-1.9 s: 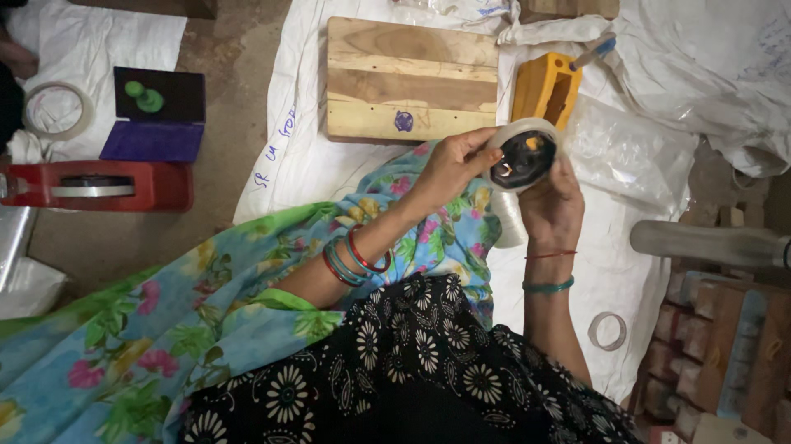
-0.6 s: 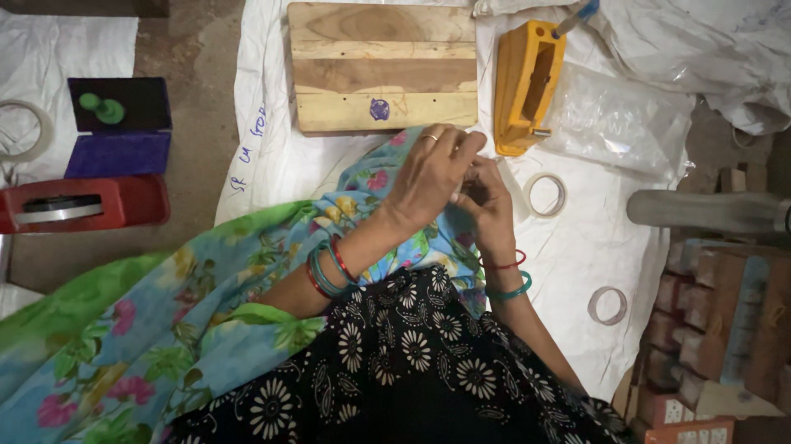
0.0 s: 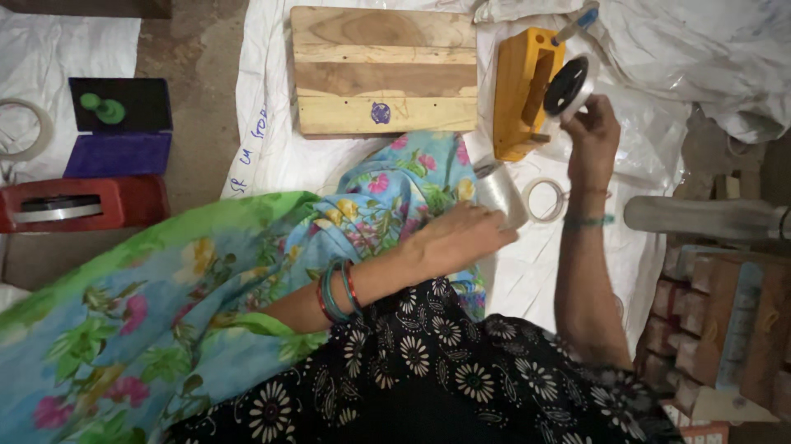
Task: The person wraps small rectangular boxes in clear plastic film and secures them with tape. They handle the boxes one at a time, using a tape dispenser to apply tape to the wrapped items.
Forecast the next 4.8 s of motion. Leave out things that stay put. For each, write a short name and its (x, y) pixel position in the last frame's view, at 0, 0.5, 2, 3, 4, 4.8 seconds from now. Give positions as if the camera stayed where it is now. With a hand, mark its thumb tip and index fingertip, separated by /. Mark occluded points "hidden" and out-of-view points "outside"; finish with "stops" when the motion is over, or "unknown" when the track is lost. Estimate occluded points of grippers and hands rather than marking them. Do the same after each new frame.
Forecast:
clear tape roll on black hub: (570, 86) (551, 77) (545, 89) stops
left hand: (490, 242)/(508, 235) (469, 235)/(476, 232) (461, 230)/(468, 228) (460, 223)/(467, 222) (449, 122)/(463, 107) (449, 110)/(384, 60)
right hand: (562, 120)/(572, 107) (548, 103)/(554, 93) (552, 101)/(562, 74) (541, 158)/(546, 154) (438, 161)/(433, 152) (439, 149)/(393, 114)

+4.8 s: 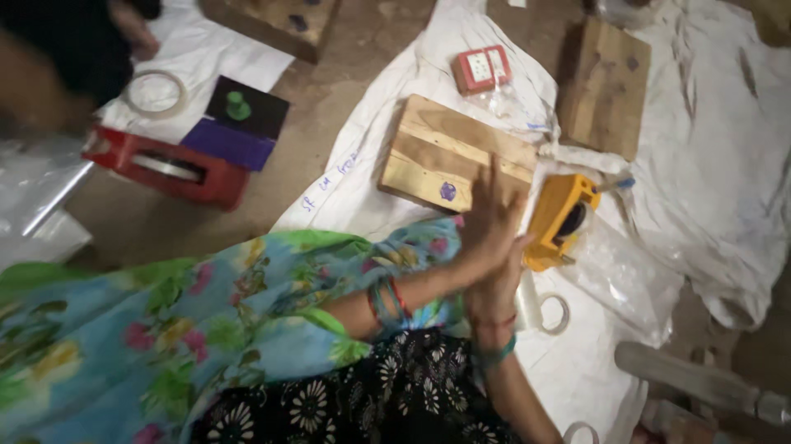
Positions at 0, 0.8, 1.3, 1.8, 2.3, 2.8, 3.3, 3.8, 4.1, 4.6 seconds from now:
small red-orange box in clear plastic film: (482, 69) (482, 69) (506, 69) (495, 121) (526, 210) (510, 252) (511, 261) (485, 194) stops
left hand: (542, 214)/(512, 164) (446, 144)/(443, 124) (437, 137)/(436, 119) (480, 153)/(498, 106) (504, 194)/(501, 177) (535, 226)/(537, 216) (536, 209)/(538, 210) (469, 206)/(467, 201) (468, 188)/(471, 181) (467, 174)/(470, 175)
right hand: (531, 238)/(492, 201) (529, 115)/(526, 114) (499, 93)/(502, 97) (526, 135)/(522, 140) (553, 218)/(550, 192) (542, 239)/(547, 215) (534, 242)/(543, 206) (483, 205)/(500, 171) (476, 207)/(499, 171) (474, 211)/(499, 174)

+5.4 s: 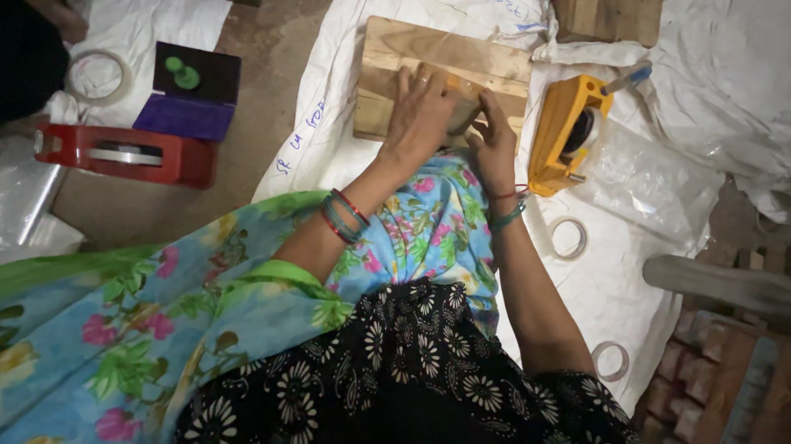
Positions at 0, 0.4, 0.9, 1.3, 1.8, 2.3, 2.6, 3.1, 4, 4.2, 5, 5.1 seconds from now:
small red-orange box in clear plastic film: (455, 101) (450, 113) (434, 113) (439, 115) (448, 116) (441, 111) (443, 118) (445, 117) (438, 115) stops
left hand: (447, 106)/(455, 89) (439, 104)/(449, 91) (403, 116)/(405, 78) (414, 129)/(429, 99) (438, 125)/(451, 115) (440, 109)/(417, 69) (438, 112)/(436, 98) (438, 123)/(444, 105) (430, 111)/(433, 96) (429, 104)/(434, 94) (435, 101)/(434, 90) (436, 103)/(434, 84)
right hand: (470, 138)/(484, 93) (463, 140)/(469, 98) (458, 142)/(452, 102) (461, 143)/(450, 108) (460, 127)/(454, 112) (460, 109)/(465, 90) (460, 111)/(456, 100) (469, 123)/(452, 106) (444, 114)/(443, 101) (444, 114)/(446, 92) (450, 105)/(450, 101) (450, 106)/(451, 95)

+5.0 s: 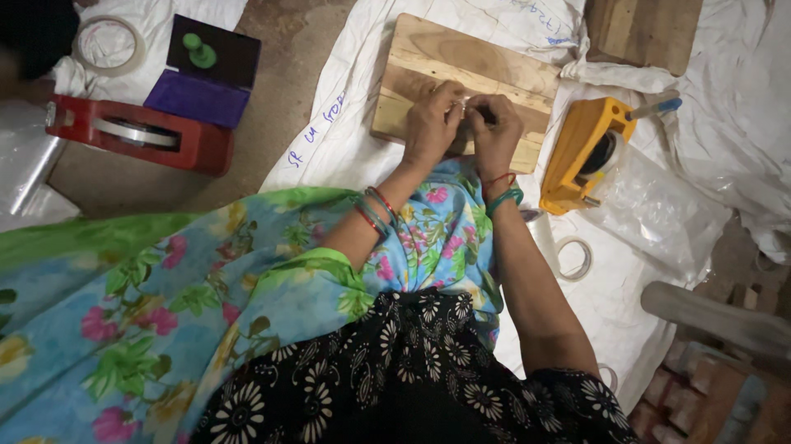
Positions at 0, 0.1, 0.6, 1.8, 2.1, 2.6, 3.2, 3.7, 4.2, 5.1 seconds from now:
small red-orange box in clear plastic film: (462, 120) (464, 116) (466, 117) (470, 108) (470, 109) (467, 107) (465, 109) (470, 104) (472, 117) (467, 113)
left hand: (460, 105)/(461, 93) (460, 106)/(462, 88) (459, 124)/(468, 102) (458, 124)/(464, 117) (457, 123)/(464, 114) (458, 123)/(464, 113) (462, 123)/(468, 112) (449, 128)/(467, 93) (450, 135)/(476, 118) (456, 130)/(456, 87)
right hand: (474, 110)/(474, 106) (473, 110)/(477, 100) (487, 118)/(476, 96) (609, 182)/(603, 184) (583, 204)/(579, 206) (527, 143)/(522, 140) (473, 125)/(492, 123) (505, 149)/(518, 136) (597, 182)/(596, 180) (557, 174)/(554, 177)

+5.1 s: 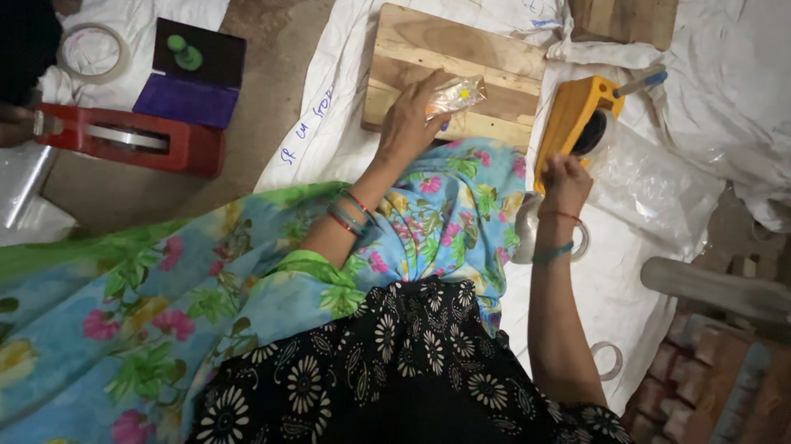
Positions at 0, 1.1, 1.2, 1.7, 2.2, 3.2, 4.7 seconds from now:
small red-orange box in clear plastic film: (454, 97) (457, 93) (454, 96) (462, 104) (464, 85) (465, 100) (467, 98)
left hand: (443, 115)/(440, 71) (441, 104)/(442, 73) (444, 111)/(437, 75) (441, 120)/(460, 89) (433, 102)/(457, 66) (458, 119)/(479, 102) (478, 100)/(481, 72)
right hand: (551, 155)/(548, 158) (445, 107)/(468, 99) (442, 113)/(464, 105) (597, 148)/(612, 149) (601, 160)/(604, 158) (577, 184)/(577, 183) (485, 103)/(502, 99)

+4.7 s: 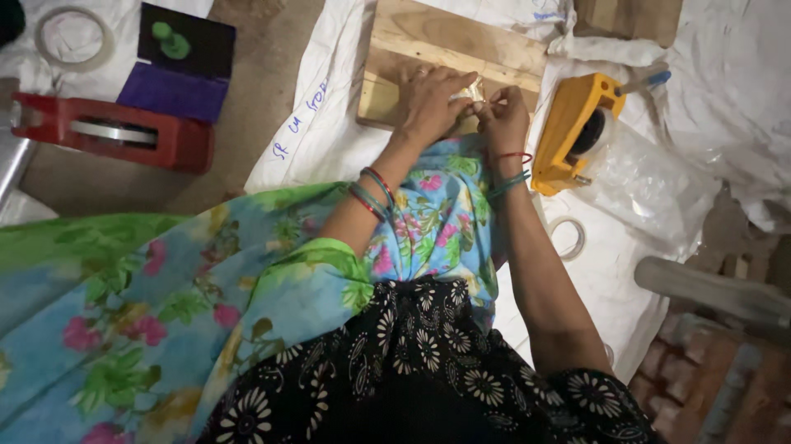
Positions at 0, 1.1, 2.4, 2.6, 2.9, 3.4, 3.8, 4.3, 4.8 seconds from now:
small red-orange box in clear plastic film: (461, 100) (448, 90) (436, 106) stops
left hand: (473, 103)/(477, 74) (442, 89)/(410, 58) (416, 78)/(411, 72) (417, 81)/(409, 74) (404, 67)/(402, 65) (410, 79)/(412, 68) (412, 78)/(405, 78) (424, 80)/(409, 73) (418, 85)/(412, 76)
right hand: (479, 105)/(495, 102) (449, 113)/(473, 69) (448, 138)/(465, 92) stops

